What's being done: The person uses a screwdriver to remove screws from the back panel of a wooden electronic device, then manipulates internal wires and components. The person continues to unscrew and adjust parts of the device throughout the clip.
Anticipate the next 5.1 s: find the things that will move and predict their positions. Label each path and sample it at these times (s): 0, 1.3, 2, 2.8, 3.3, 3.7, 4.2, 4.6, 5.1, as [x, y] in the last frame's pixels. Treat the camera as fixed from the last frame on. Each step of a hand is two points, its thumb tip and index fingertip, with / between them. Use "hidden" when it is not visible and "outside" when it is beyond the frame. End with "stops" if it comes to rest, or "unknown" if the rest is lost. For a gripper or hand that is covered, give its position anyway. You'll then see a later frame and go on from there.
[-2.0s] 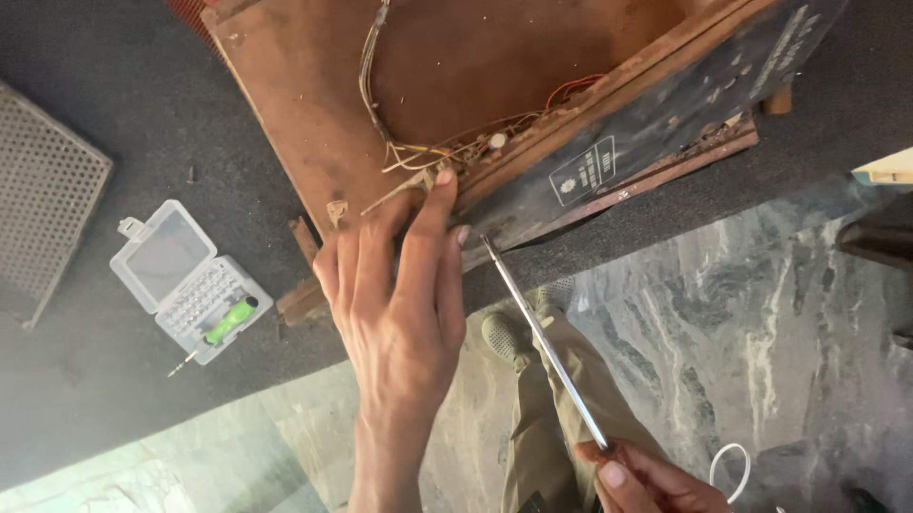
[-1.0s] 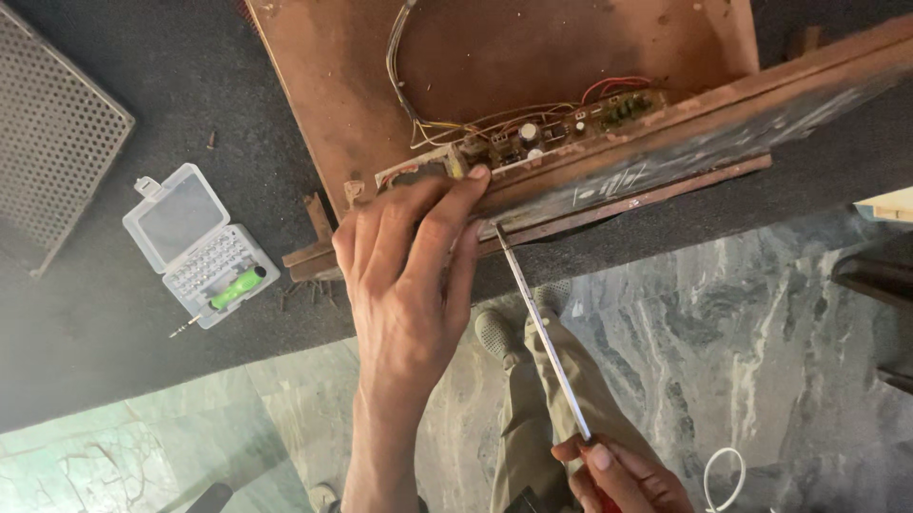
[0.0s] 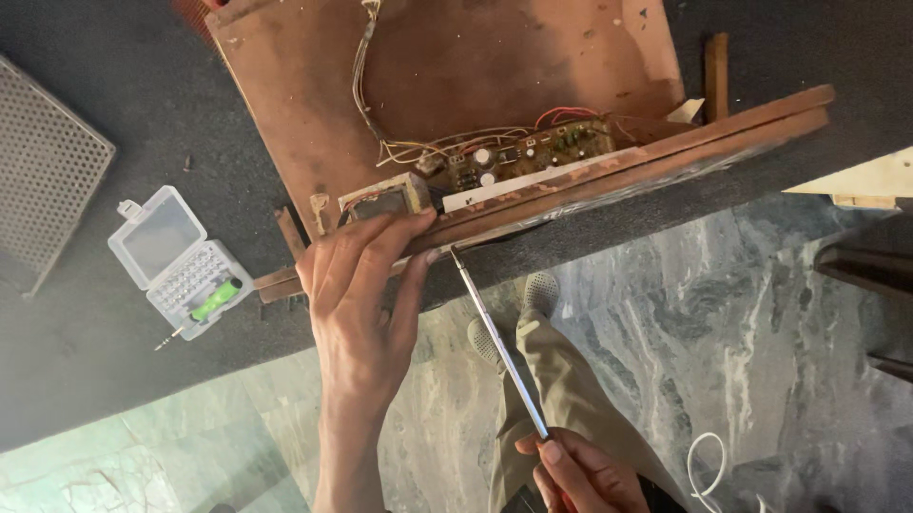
red-handled screwdriver: [518, 382] [497, 372] [501, 390] [502, 389] [489, 375] [488, 383] [531, 356] [528, 373] [586, 365]
black wooden back panel with circuit board: [556, 192] [543, 171] [548, 221] [544, 236] [538, 197] [543, 181] [528, 206] [519, 213] [531, 205]
left hand: [426, 256]/[417, 215] [410, 241]/[391, 206] [433, 272]/[432, 235] [444, 279]/[437, 260] [416, 253]/[407, 221] [410, 239]/[400, 206] [434, 235]/[426, 209] [432, 234]/[420, 203] [431, 233]/[415, 207]
right hand: [547, 448]/[526, 449] [528, 436]/[503, 434] [526, 452]/[506, 447] [529, 453]/[518, 446] [520, 440]/[504, 441] [539, 436]/[505, 466] [548, 427]/[550, 415] [563, 441]/[522, 413] [607, 433]/[587, 401]

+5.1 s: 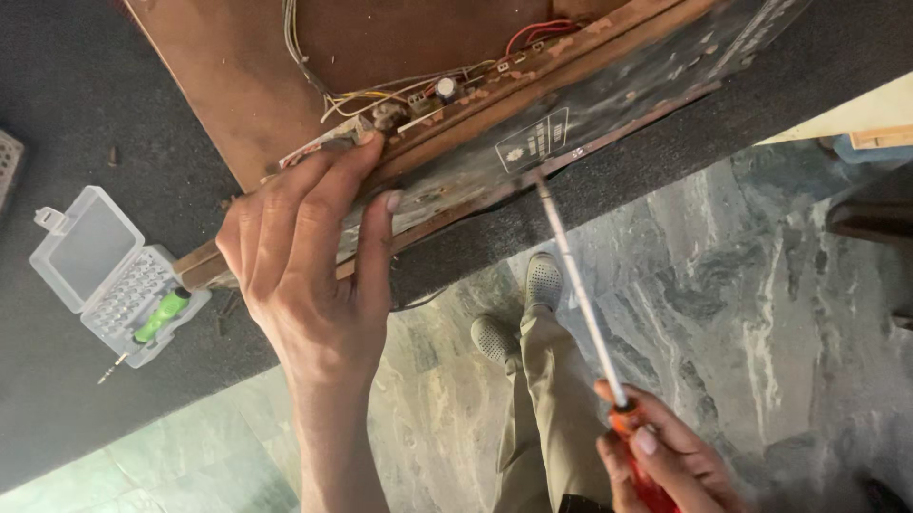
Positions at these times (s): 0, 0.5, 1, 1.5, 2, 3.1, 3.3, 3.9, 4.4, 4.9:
red-handled screwdriver: [605, 356] [610, 338] [610, 347] [624, 347] [622, 350] [618, 338] [617, 326] [619, 319] [623, 319] [640, 326]
black wooden back panel with circuit board: [514, 135] [518, 123] [514, 128] [515, 125] [513, 129] [502, 135] [500, 128] [509, 112] [508, 115] [503, 123]
right hand: [642, 434]/[612, 399] [651, 408]/[624, 371] [649, 417]/[628, 383] [661, 416]/[640, 385] [659, 418]/[634, 385] [635, 398]/[643, 360] [630, 392]/[644, 353] [635, 381]/[646, 353] [646, 375]/[637, 342] [710, 403]/[645, 349]

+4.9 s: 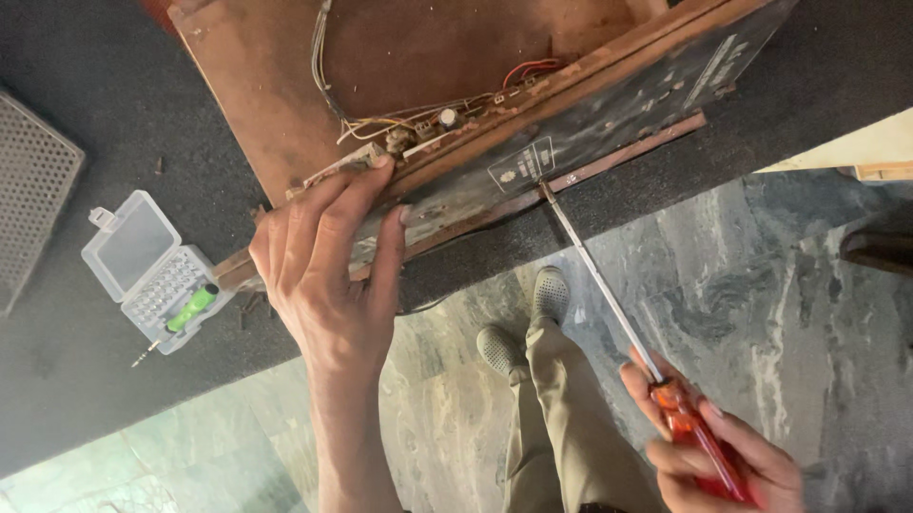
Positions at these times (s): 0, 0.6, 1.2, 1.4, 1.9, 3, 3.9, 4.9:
red-handled screwdriver: [636, 342] [631, 350] [617, 328] [622, 329] [617, 335] [624, 330] [624, 357] [635, 345]
black wooden back panel with circuit board: [514, 154] [510, 155] [504, 162] [507, 160] [508, 166] [509, 156] [521, 125] [517, 123]
left hand: [400, 211]/[374, 172] [405, 203]/[378, 169] [400, 203]/[380, 173] [402, 199]/[382, 172] [403, 199]/[381, 174] [401, 201]/[379, 160] [402, 190]/[378, 145] [399, 186]/[373, 136]
right hand: [698, 418]/[640, 364] [681, 397]/[653, 372] [667, 388]/[663, 364] [687, 376]/[637, 381] [640, 390]/[626, 367] [641, 401]/[653, 367] [658, 386]/[618, 399] [645, 388]/[651, 397]

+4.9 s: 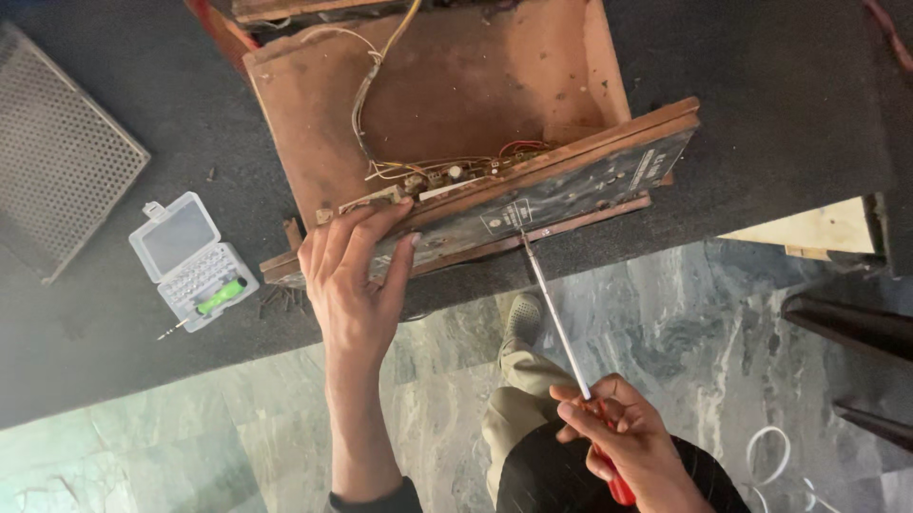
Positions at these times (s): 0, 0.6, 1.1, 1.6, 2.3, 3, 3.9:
red-handled screwdriver: [576, 370] [578, 370] [582, 363] [577, 371] [568, 372] [580, 345] [567, 372]
right hand: [580, 405]/[585, 413] [584, 400]/[591, 421] [592, 404]/[593, 406] [586, 409]/[593, 409] [587, 400]/[553, 396] [573, 411]/[594, 377] [593, 406]/[573, 395]

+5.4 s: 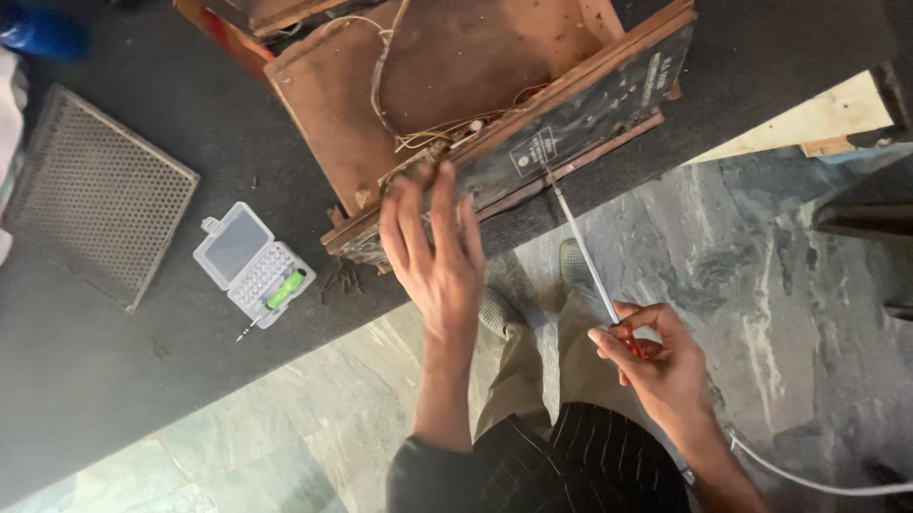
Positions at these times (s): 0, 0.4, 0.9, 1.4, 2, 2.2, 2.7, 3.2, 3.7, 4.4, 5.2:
red-handled screwdriver: [602, 292] [617, 297] [649, 296] [614, 291] [490, 328] [480, 316] [487, 328] [622, 299] [685, 275] [686, 281] [693, 278]
left hand: [470, 196]/[450, 171] [558, 195]/[558, 203] [553, 189]/[562, 191] [509, 240]/[515, 240] [325, 263]/[318, 264] [314, 255]/[305, 253] [311, 263]/[300, 258] [574, 255]/[580, 242] [667, 197]/[653, 195] [670, 183]/[660, 186] [670, 175]/[664, 181]
right hand: [605, 336]/[622, 331] [619, 340]/[645, 323] [658, 341]/[687, 318] [639, 348]/[643, 328] [521, 376]/[516, 363] [509, 365]/[511, 351] [513, 376]/[512, 357] [648, 350]/[624, 334] [719, 318]/[689, 299] [718, 313]/[692, 303] [723, 311]/[702, 300]

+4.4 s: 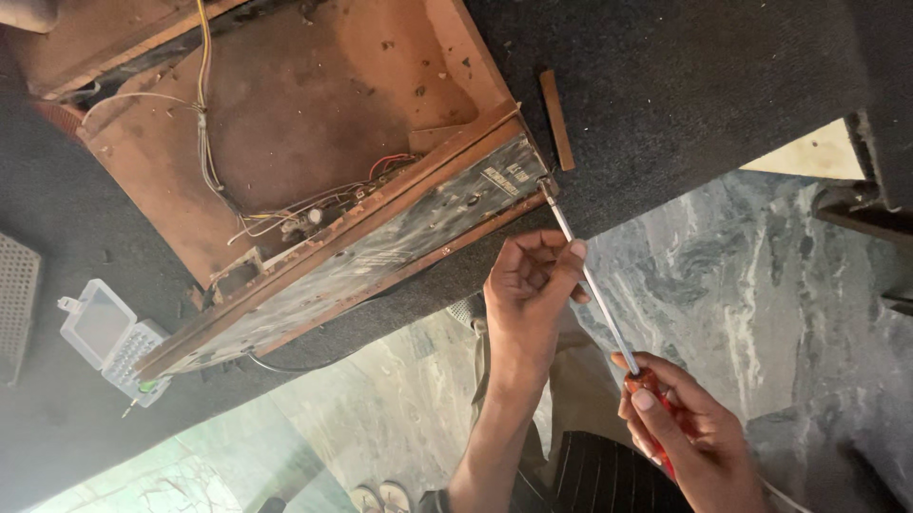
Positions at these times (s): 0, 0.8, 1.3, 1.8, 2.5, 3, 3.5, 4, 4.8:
left hand: [577, 248]/[569, 244] [573, 240]/[570, 243] [577, 236]/[572, 235] [579, 234]/[599, 224] [584, 234]/[592, 227] [586, 229]/[584, 231] [588, 227]/[579, 232] [591, 221]/[579, 231] [582, 225]/[591, 226]
right hand: [644, 392]/[625, 364] [648, 395]/[636, 363] [659, 390]/[633, 377] [647, 392]/[634, 383] [639, 396]/[619, 388] [633, 401]/[629, 384] [632, 402]/[632, 384] [631, 389]/[627, 368] [641, 367]/[614, 361]

